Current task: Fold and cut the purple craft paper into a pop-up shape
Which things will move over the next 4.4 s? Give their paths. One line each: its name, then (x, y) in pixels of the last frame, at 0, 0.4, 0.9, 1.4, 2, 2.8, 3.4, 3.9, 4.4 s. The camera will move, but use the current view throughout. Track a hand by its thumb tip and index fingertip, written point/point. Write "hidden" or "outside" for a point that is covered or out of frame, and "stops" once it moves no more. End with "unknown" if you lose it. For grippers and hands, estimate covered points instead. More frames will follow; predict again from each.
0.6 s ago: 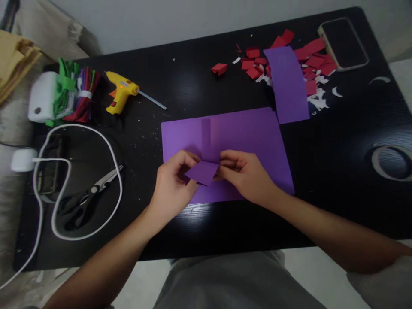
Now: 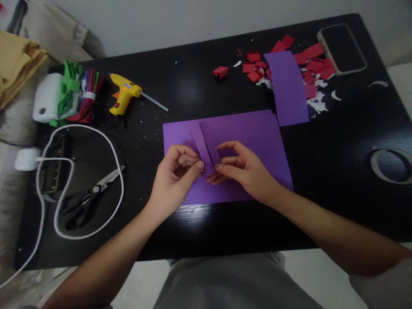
folded purple paper strip: (206, 153) (205, 150) (210, 149) (215, 149) (216, 149) (217, 148) (218, 149) (208, 161) (208, 160)
left hand: (205, 163)/(195, 159) (206, 166)/(197, 160) (209, 164)/(207, 169) (213, 164)/(211, 170) (213, 164)/(210, 169) (210, 166)/(210, 170) (209, 164)/(209, 167) (211, 173)/(207, 159) (208, 168)/(206, 166)
right hand: (212, 167)/(217, 151) (210, 173)/(213, 166) (209, 174)/(216, 169) (209, 173)/(216, 171) (211, 174)/(216, 170) (210, 176)/(215, 170) (212, 171)/(215, 166) (212, 172)/(223, 144) (210, 169)/(215, 157)

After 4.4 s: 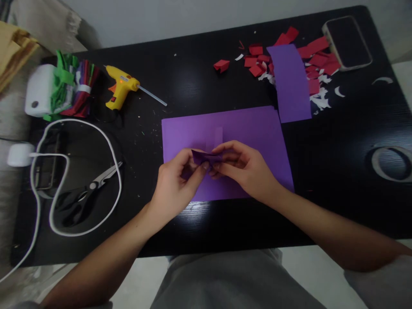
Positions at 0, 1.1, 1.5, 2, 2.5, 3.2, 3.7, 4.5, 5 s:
folded purple paper strip: (208, 156) (207, 160) (209, 164) (206, 161) (216, 153) (220, 161) (224, 166) (219, 164) (212, 150)
right hand: (210, 166)/(215, 154) (207, 171)/(216, 157) (207, 172)/(220, 152) (205, 176)/(216, 159) (205, 172)/(215, 158) (216, 166)/(218, 162) (217, 166)/(220, 155) (214, 168)/(218, 157) (212, 167)/(216, 158)

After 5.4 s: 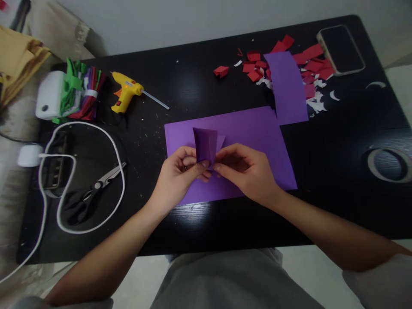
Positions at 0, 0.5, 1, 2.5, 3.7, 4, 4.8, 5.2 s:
folded purple paper strip: (207, 148) (210, 150) (209, 149) (215, 137) (206, 139) (205, 140) (219, 142) (215, 153)
left hand: (215, 163)/(203, 159) (215, 165)/(206, 160) (213, 166)/(201, 160) (208, 168)/(199, 151) (207, 166)/(209, 164) (208, 167)/(212, 164) (207, 170)/(202, 168) (204, 165)/(203, 153)

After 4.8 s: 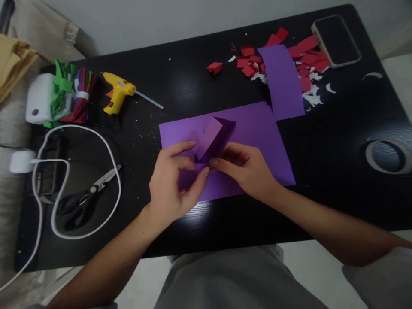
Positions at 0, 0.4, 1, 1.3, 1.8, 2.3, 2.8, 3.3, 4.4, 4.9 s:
folded purple paper strip: (214, 141) (210, 152) (209, 157) (198, 153) (205, 159) (205, 158) (205, 159) (202, 155) (208, 150) (209, 154)
left hand: (203, 169)/(197, 168) (200, 165)/(199, 152) (204, 164)/(199, 158) (205, 161)/(197, 167) (207, 161)/(199, 159) (208, 162)/(197, 159) (207, 162)/(200, 160) (206, 165)/(200, 160) (207, 164)/(199, 163) (204, 165)/(197, 163)
right hand: (206, 163)/(208, 157) (205, 168)/(207, 162) (207, 168)/(207, 155) (206, 169)/(205, 159) (211, 159)/(205, 157) (209, 162)/(208, 155) (209, 160)/(208, 157) (209, 162)/(207, 158) (205, 170)/(205, 161) (205, 172)/(205, 162)

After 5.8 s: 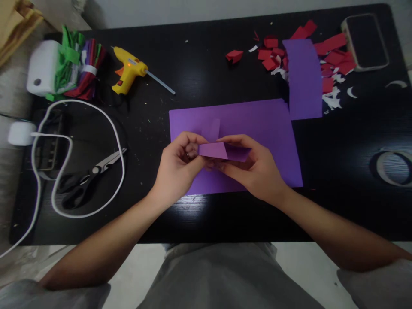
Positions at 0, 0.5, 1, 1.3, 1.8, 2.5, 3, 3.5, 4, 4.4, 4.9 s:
folded purple paper strip: (220, 150) (229, 162) (232, 161) (232, 161) (233, 157) (219, 140) (210, 140) (211, 140) (225, 144) (223, 153) (208, 140)
left hand: (213, 155)/(208, 148) (208, 161)/(209, 144) (211, 167)/(216, 152) (211, 168)/(216, 155) (211, 163)/(216, 150) (215, 149)/(212, 149) (217, 151)/(207, 153) (219, 153)/(209, 154) (223, 156)/(212, 151) (222, 155)/(212, 148) (219, 154)/(216, 147)
right hand: (216, 165)/(218, 144) (217, 166)/(221, 146) (228, 160)/(234, 143) (229, 158)/(232, 145) (223, 159)/(231, 148) (219, 159)/(223, 146) (219, 161)/(222, 146) (220, 159)/(223, 145) (217, 160)/(221, 149) (218, 161)/(219, 148) (218, 164)/(219, 146)

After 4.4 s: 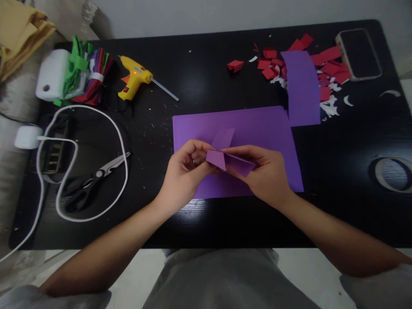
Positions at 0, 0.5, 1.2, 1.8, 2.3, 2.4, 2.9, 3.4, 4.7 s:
folded purple paper strip: (225, 158) (211, 146) (203, 154) (208, 152) (213, 156) (212, 158) (228, 136) (224, 136) (225, 145)
left hand: (225, 161)/(215, 154) (222, 159)/(218, 152) (219, 161)/(215, 151) (220, 164)/(212, 151) (220, 164)/(213, 151) (220, 163)/(214, 150) (215, 156)/(198, 150) (219, 165)/(224, 163) (215, 167)/(231, 160)
right hand: (220, 166)/(221, 154) (221, 169)/(221, 151) (221, 167)/(219, 155) (226, 164)/(222, 156) (226, 163)/(223, 158) (226, 163)/(223, 158) (228, 153)/(232, 148) (224, 160)/(228, 152) (226, 168)/(229, 147)

